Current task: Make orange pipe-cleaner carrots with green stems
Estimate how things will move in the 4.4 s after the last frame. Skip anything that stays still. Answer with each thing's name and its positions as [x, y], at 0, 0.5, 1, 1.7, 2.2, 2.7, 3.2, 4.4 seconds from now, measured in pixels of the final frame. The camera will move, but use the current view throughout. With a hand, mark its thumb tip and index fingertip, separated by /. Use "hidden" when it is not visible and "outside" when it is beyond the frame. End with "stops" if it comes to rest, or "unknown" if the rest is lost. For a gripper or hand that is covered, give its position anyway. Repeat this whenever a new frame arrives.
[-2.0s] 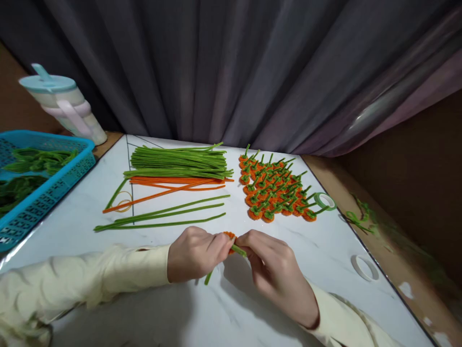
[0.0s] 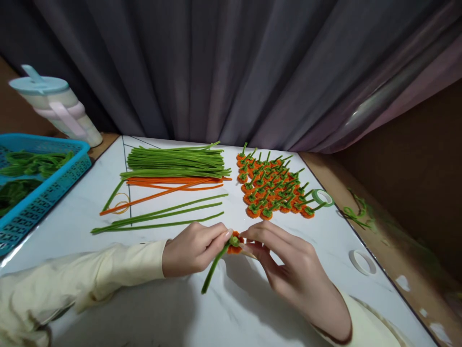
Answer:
orange pipe-cleaner carrot with green stem: [234, 243] [231, 246] [228, 231] [225, 228] [225, 225] [223, 222] [220, 218] [214, 204]
wooden stick: hidden hidden [233, 244] [233, 244] [233, 244] [233, 244] [233, 244] [248, 251]
left hand: [227, 234]/[222, 249] [227, 234]/[218, 250] [221, 211]/[221, 220] [224, 229]/[232, 222] [224, 223]/[231, 217] [225, 219]/[222, 217] [222, 216]/[221, 214] [215, 203]/[210, 200]
right hand: [253, 245]/[242, 246] [251, 260]/[235, 246] [243, 239]/[230, 228] [236, 237]/[225, 225] [240, 241]/[236, 224] [238, 228]/[234, 222] [229, 231]/[233, 223] [228, 229]/[215, 221]

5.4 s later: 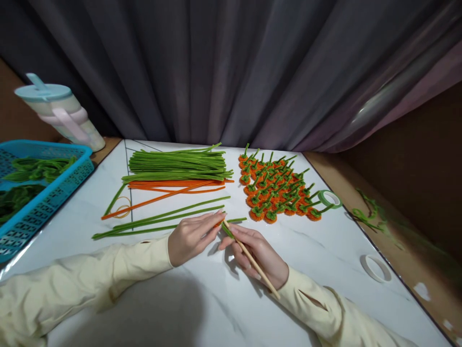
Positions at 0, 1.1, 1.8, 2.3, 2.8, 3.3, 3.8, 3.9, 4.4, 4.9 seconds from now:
orange pipe-cleaner carrot with green stem: [222, 226] [222, 227] [223, 228] [222, 227] [222, 226] [222, 224] [219, 217] [219, 219] [220, 250] [222, 249]
wooden stick: [251, 259] [253, 261] [249, 255] [248, 252] [246, 253] [246, 252] [247, 248] [247, 248] [234, 277] [234, 277]
left hand: [217, 230]/[229, 217] [219, 228]/[230, 219] [221, 229]/[227, 221] [225, 227]/[223, 222] [226, 221]/[226, 218] [225, 228]/[226, 217] [216, 211]/[218, 206] [218, 213]/[221, 209] [222, 242]/[230, 235] [220, 239]/[213, 247]
right hand: [231, 226]/[217, 228] [229, 231]/[215, 226] [228, 238]/[217, 228] [231, 237]/[223, 219] [236, 244]/[223, 222] [233, 240]/[224, 219] [234, 231]/[231, 219] [236, 231]/[233, 217] [231, 249]/[226, 252] [238, 248]/[229, 257]

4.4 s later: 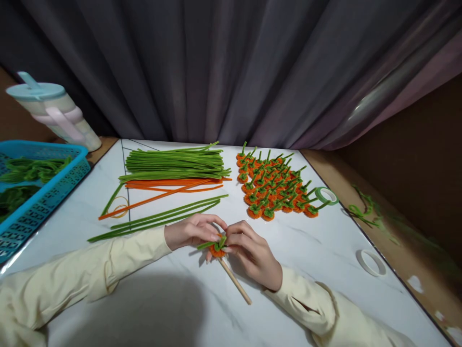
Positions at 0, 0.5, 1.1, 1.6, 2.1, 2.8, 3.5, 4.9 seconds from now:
orange pipe-cleaner carrot with green stem: [218, 248] [220, 246] [225, 240] [223, 238] [223, 234] [224, 236] [226, 229] [225, 244]
left hand: [220, 240]/[228, 233] [218, 237]/[211, 245] [227, 241]/[224, 249] [223, 236]/[227, 244] [228, 240]/[227, 229] [222, 229]/[211, 244] [229, 223]/[220, 227] [224, 248]/[219, 250]
right hand: [228, 246]/[224, 249] [235, 245]/[227, 254] [237, 252]/[226, 249] [241, 246]/[228, 238] [240, 243]/[231, 248] [236, 241]/[232, 250] [232, 231]/[230, 236] [225, 246]/[231, 249]

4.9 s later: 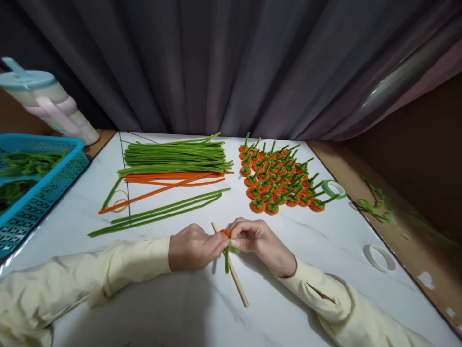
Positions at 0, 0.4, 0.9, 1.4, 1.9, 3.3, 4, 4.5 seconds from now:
orange pipe-cleaner carrot with green stem: [227, 239] [226, 232] [227, 235] [224, 234] [224, 238] [228, 231] [227, 227] [222, 219]
left hand: [226, 244]/[221, 245] [222, 233]/[224, 234] [224, 239]/[223, 241] [227, 224]/[218, 234] [227, 227]/[218, 237] [229, 234]/[237, 222] [227, 231]/[226, 226] [225, 221]/[226, 214]
right hand: [227, 241]/[233, 244] [229, 229]/[230, 237] [227, 230]/[233, 240] [243, 234]/[228, 225] [238, 241]/[229, 239] [236, 249]/[247, 252] [234, 217]/[239, 230] [219, 263]/[218, 252]

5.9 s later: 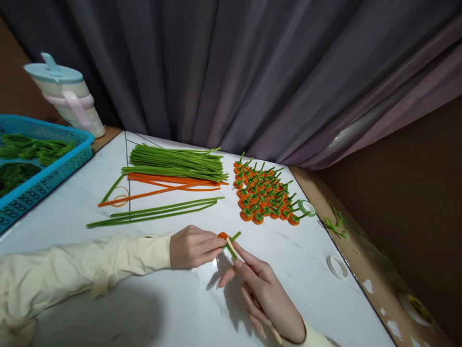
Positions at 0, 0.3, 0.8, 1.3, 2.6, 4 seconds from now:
orange pipe-cleaner carrot with green stem: [225, 241] [225, 239] [221, 240] [222, 232] [219, 225] [213, 233]
wooden stick: [254, 291] [254, 286] [250, 277] [251, 266] [250, 254] [239, 238]
left hand: [218, 250]/[229, 246] [218, 247]/[228, 245] [220, 244]/[227, 241] [217, 238]/[230, 232] [226, 222]/[222, 235] [217, 226]/[219, 237]
right hand: [233, 258]/[225, 239] [232, 256]/[224, 238] [236, 257]/[224, 231] [237, 251]/[223, 227] [238, 242]/[220, 218] [238, 234]/[232, 226]

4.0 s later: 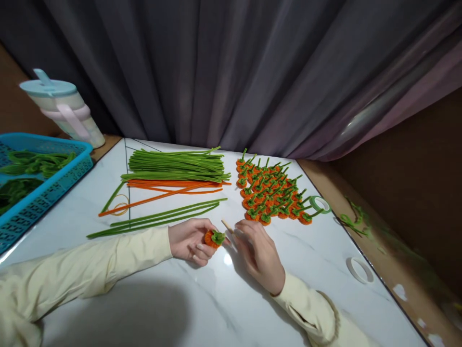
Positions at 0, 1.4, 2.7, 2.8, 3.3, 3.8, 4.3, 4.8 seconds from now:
orange pipe-cleaner carrot with green stem: [214, 239] [228, 255] [227, 244] [226, 245] [227, 248] [225, 245] [227, 247] [228, 242]
left hand: [218, 231]/[220, 243] [226, 252]/[225, 256] [228, 243]/[231, 239] [229, 242]/[228, 239] [232, 246]/[228, 244] [232, 246]/[232, 245] [231, 246]/[233, 245] [229, 233]/[232, 235]
right hand: [241, 239]/[234, 231] [235, 264]/[228, 260] [242, 256]/[233, 246] [241, 256]/[232, 245] [238, 253]/[231, 249] [240, 254]/[231, 250] [241, 247]/[234, 255] [237, 243]/[240, 253]

